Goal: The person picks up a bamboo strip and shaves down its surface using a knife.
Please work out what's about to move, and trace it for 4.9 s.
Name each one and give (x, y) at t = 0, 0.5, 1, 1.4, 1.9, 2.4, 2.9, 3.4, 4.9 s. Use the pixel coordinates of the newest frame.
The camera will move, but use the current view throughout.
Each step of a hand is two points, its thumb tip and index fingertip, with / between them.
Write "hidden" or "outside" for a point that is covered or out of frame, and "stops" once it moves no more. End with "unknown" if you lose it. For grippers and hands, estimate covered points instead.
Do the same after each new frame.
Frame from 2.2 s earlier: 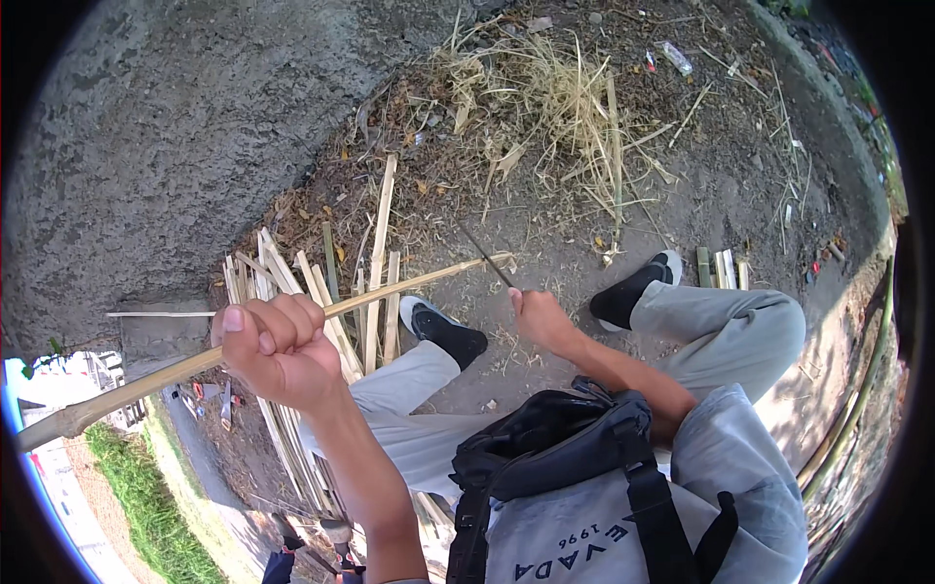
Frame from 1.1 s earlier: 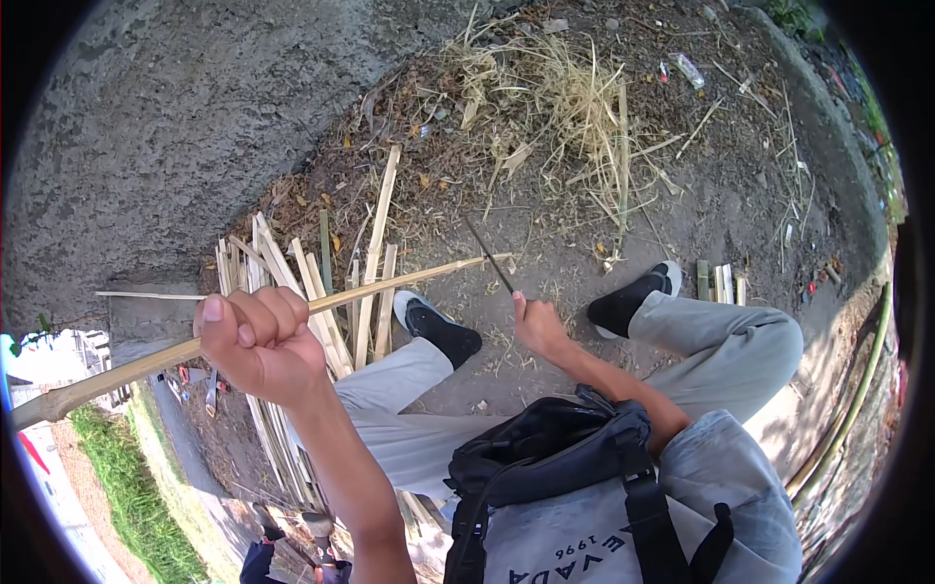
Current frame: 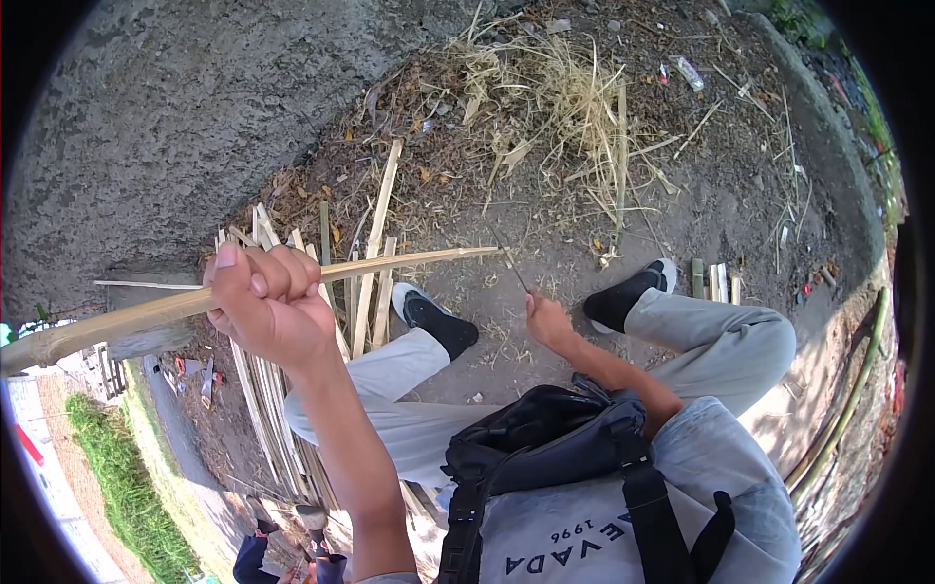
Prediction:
long bamboo strip: (333, 272) (322, 271) (322, 275) (318, 271) (304, 285) (312, 318) (302, 318) (295, 316) (293, 358)
long dark-bladed knife: (513, 266) (501, 264) (518, 274) (524, 273) (492, 273) (513, 270) (521, 274) (517, 266) (500, 254)
left hand: (220, 243)/(252, 297) (208, 241)/(237, 292) (212, 246)/(241, 293) (208, 243)/(235, 290) (189, 268)/(221, 311) (187, 330)/(217, 362) (192, 324)/(220, 357) (190, 316)/(219, 349) (162, 411)/(193, 437)
right hand: (529, 293)/(532, 298) (522, 290)/(524, 294) (533, 295)/(537, 296) (539, 297)/(541, 302) (510, 289)/(512, 294) (527, 287)/(534, 293) (536, 295)/(542, 303) (536, 293)/(541, 303) (510, 267)/(516, 273)

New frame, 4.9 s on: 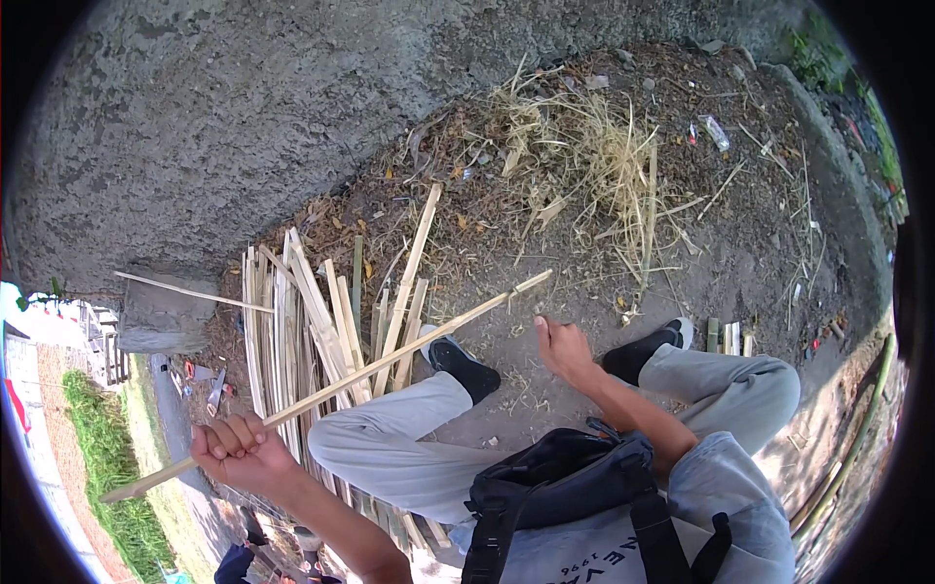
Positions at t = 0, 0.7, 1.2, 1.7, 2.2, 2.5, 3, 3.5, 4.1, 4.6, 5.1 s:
long bamboo strip: (333, 390) (382, 434) (362, 461) (383, 412) (379, 373) (367, 343) (306, 389) (315, 415) (342, 333) (444, 385) (443, 388)
long dark-bladed knife: (532, 305) (567, 281) (567, 249) (547, 261) (548, 309) (548, 301) (591, 273) (520, 319) (488, 300) (483, 319) (489, 332)
left hand: (191, 423)/(222, 453) outside (214, 576)/outside (258, 475)/(282, 496) (310, 364)/(316, 380) (343, 329)/(331, 340) (169, 402)/(159, 393) (194, 436)/(210, 416) (296, 300)/(350, 323) (358, 394)/(367, 411) (379, 412)/(366, 422)
right hand: (541, 319)/(545, 324) (573, 309)/(578, 326) (581, 282)/(581, 303) (559, 299)/(568, 320) (561, 344)/(574, 359) (562, 339)/(574, 355) (590, 314)/(599, 335) (551, 347)/(563, 363) (538, 339)/(546, 359) (528, 361)/(536, 377) (524, 365)/(534, 378)

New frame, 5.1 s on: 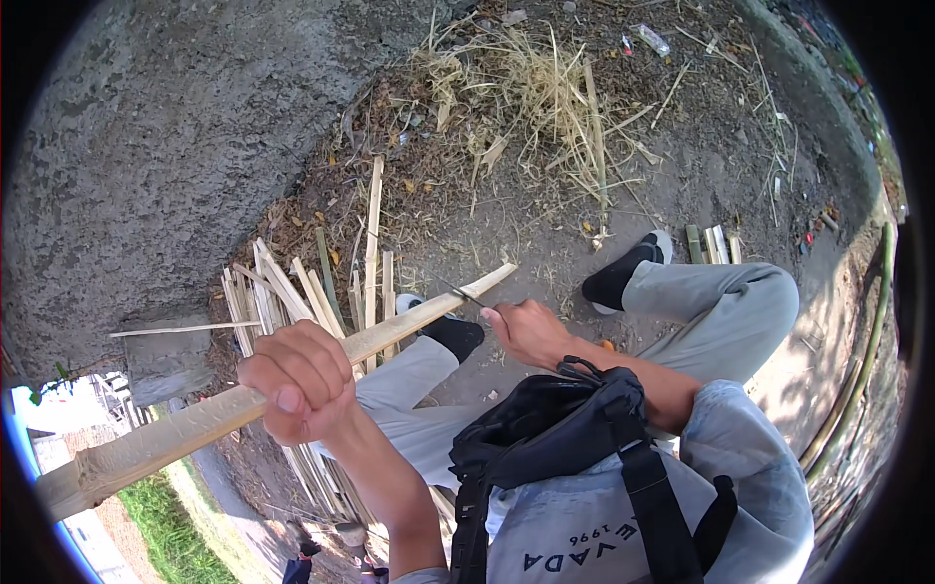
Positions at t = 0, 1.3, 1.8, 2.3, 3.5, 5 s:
long bamboo strip: (354, 347) (340, 354) (344, 363) (339, 372) (337, 389) (346, 401)
long dark-bladed knife: (446, 285) (428, 271) (468, 263) (431, 276) (449, 271) (468, 268)
left hand: (291, 382)/(290, 395) (229, 367)/(280, 401) (234, 379)/(289, 410) (234, 388)/(286, 418) (248, 421)/(291, 442) (252, 433)/(299, 450)
right hand: (487, 310)/(505, 322) (480, 305)/(491, 319) (497, 292)/(508, 310) (476, 311)/(494, 326) (493, 297)/(504, 321) (501, 296)/(516, 316)

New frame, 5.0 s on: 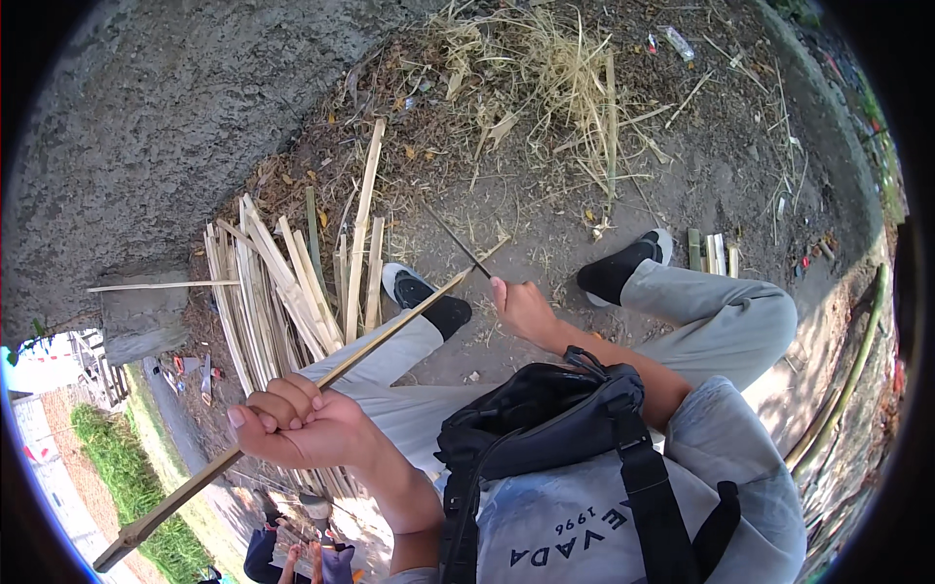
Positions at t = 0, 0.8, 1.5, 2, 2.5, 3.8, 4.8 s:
long bamboo strip: (330, 378) (332, 390) (339, 378) (338, 368) (321, 376) (346, 379) (308, 356)
long dark-bladed knife: (463, 247) (454, 270) (453, 265) (483, 239) (482, 248) (482, 244) (495, 244)
left hand: (226, 410)/(277, 430) (234, 418)/(284, 440) (251, 424)/(280, 436) (230, 409)/(285, 428) (220, 408)/(273, 424) (301, 459)/(297, 453) (215, 378)/(255, 399)
right hand: (495, 278)/(507, 301) (479, 286)/(492, 299) (487, 287)/(499, 303) (504, 272)/(511, 290) (507, 274)/(518, 292) (508, 273)/(520, 289) (518, 270)/(528, 288)

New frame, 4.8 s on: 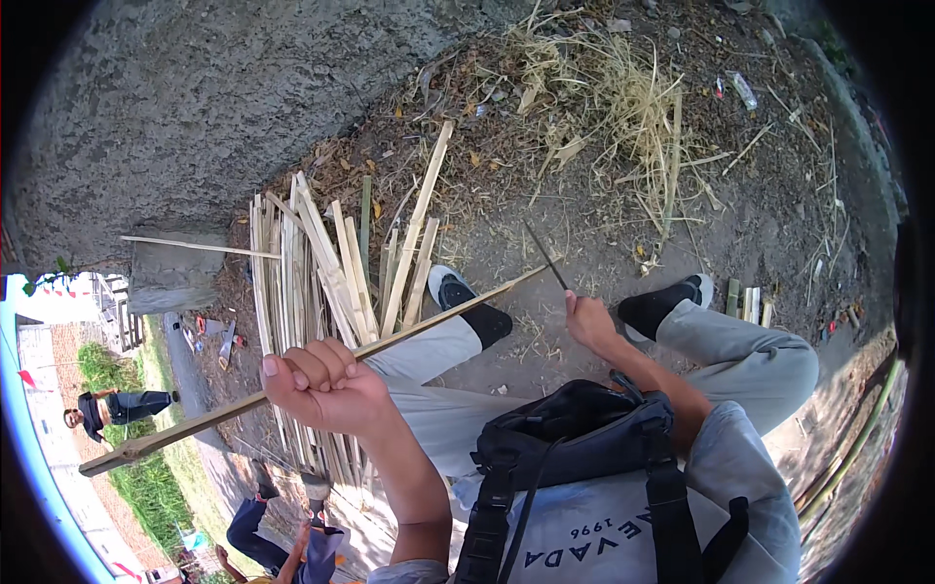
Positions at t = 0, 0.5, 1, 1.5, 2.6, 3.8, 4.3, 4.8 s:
long dark-bladed knife: (549, 261) (516, 256) (515, 252) (511, 252) (520, 274) (485, 290) (471, 279) (499, 284)
left hand: (261, 358)/(299, 385) (267, 354)/(315, 385) (273, 341)/(316, 373) (262, 331)/(308, 369) (262, 361)/(314, 396) (247, 350)/(286, 381) (248, 370)/(301, 399) (253, 369)/(297, 394)
right hand: (567, 291)/(574, 310) (550, 294)/(557, 310) (549, 293)/(557, 315) (554, 288)/(554, 317) (540, 292)/(547, 311) (521, 308)/(530, 320) stops

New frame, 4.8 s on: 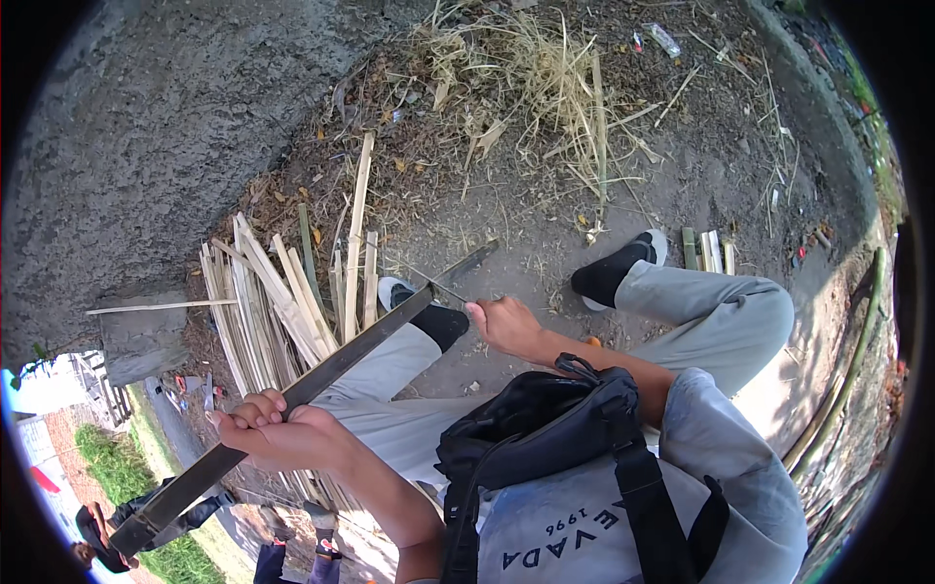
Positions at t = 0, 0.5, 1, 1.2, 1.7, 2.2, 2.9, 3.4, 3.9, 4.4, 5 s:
long bamboo strip: (307, 387) (305, 391) (306, 391) (303, 391) (307, 384) (303, 386) (300, 379) (299, 377) (306, 382) (308, 387) (289, 470)
long dark-bladed knife: (438, 285) (406, 288) (406, 298) (409, 294) (466, 269) (456, 274) (480, 264) (503, 263) (520, 257) (530, 253) (570, 256)
left hand: (210, 414)/(254, 430) (211, 415)/(254, 432) (208, 417)/(253, 434) (208, 418)/(255, 433) (212, 405)/(257, 427) (209, 409)/(252, 426) (203, 399)/(249, 421) (201, 400)/(251, 422) (216, 404)/(264, 428) (229, 424)/(264, 433) (246, 526)/(260, 525)
right hand: (468, 300)/(478, 312) (455, 315)/(472, 322) (458, 316)/(478, 323) (459, 313)/(478, 320) (482, 286)/(498, 300) (482, 288)/(498, 304) (509, 277)/(524, 297) (523, 281)/(536, 295) (536, 277)/(550, 293) (551, 284)/(562, 287) (573, 272)/(586, 271)

